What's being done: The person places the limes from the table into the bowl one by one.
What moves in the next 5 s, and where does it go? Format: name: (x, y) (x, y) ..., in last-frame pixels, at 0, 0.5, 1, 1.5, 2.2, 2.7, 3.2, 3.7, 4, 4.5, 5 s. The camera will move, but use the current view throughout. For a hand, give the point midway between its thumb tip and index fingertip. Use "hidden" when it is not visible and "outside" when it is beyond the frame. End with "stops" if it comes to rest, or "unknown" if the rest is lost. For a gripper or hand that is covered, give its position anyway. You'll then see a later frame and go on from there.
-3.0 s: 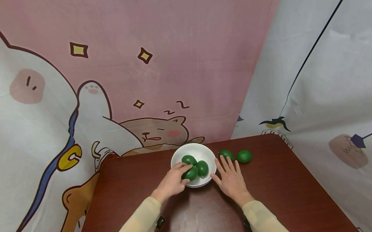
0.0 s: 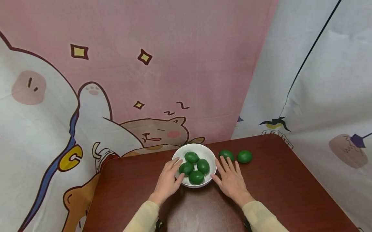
left hand: (187, 167) (181, 165) (179, 166) stops

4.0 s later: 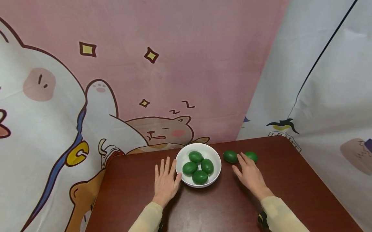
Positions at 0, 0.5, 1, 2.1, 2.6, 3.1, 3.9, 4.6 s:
right hand: (241, 161) (239, 157) (236, 156) (233, 156) (233, 158) (234, 161) (236, 162) (233, 157)

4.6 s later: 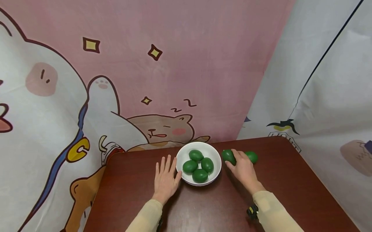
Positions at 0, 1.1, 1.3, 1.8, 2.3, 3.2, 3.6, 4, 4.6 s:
green lime: (229, 157) (218, 157) (215, 158) (208, 161) (203, 162) stops
right hand: (234, 156) (222, 155) (219, 156) (212, 159) (207, 161) (210, 162) (220, 159) (226, 159) (237, 158)

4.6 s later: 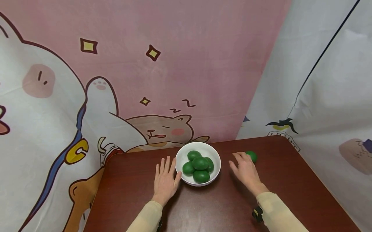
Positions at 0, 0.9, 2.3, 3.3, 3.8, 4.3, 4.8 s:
green lime: (250, 157) (250, 157) (248, 157) (247, 157) (246, 157) (244, 157) (236, 158)
right hand: (236, 158) (248, 156) (253, 157) (253, 158) (253, 159) (249, 158) (241, 159)

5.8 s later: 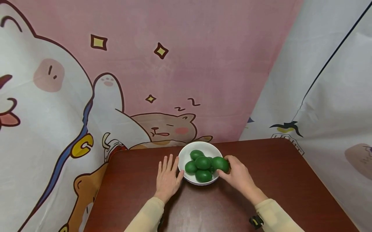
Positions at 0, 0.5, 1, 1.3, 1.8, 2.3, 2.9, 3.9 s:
green lime: (220, 165) (214, 166) (208, 168) (205, 170) (201, 173) (198, 174) (196, 175) hidden
right hand: (225, 166) (219, 167) (213, 169) (210, 171) (205, 174) (201, 174) (199, 174) unknown

